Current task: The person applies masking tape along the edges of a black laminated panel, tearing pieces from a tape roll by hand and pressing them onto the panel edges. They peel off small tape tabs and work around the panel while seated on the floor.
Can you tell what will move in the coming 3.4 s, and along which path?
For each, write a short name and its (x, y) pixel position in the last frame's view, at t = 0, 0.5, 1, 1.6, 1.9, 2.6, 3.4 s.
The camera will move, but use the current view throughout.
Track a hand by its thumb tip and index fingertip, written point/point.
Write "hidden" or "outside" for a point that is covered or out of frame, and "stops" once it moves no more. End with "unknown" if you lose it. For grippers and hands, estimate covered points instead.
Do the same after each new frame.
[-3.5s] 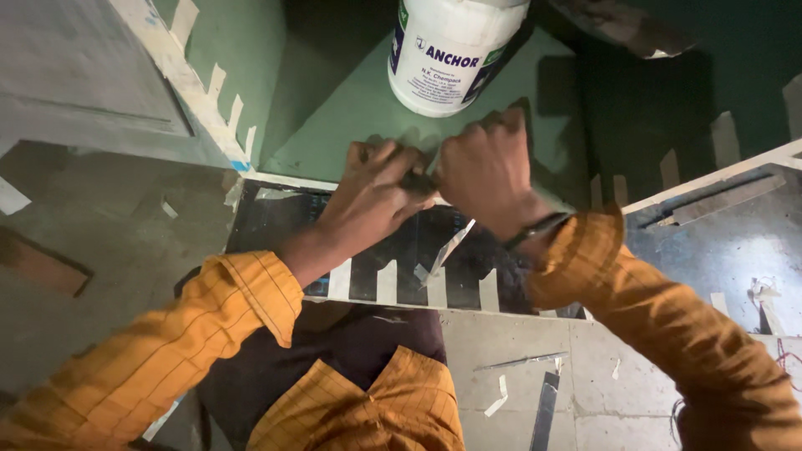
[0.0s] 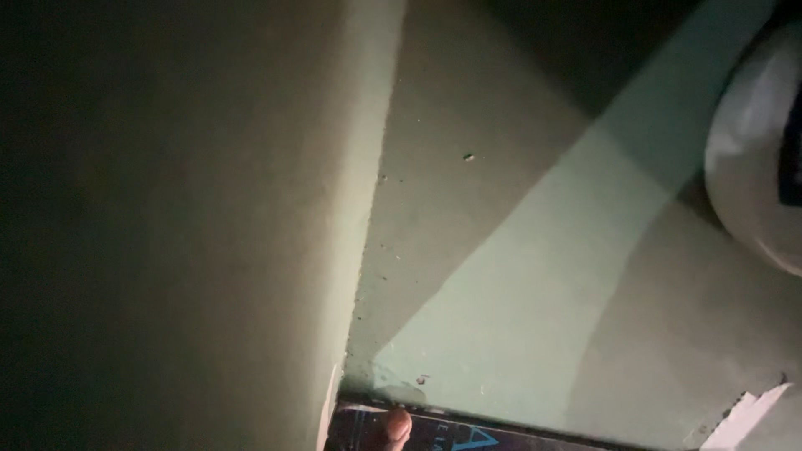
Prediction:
left hand: (434, 413)/(457, 415) (422, 413)/(447, 406) (393, 408)/(418, 393) (377, 382)/(403, 363) (376, 384)/(404, 364) (371, 386)/(405, 355) (451, 415)/(505, 416)

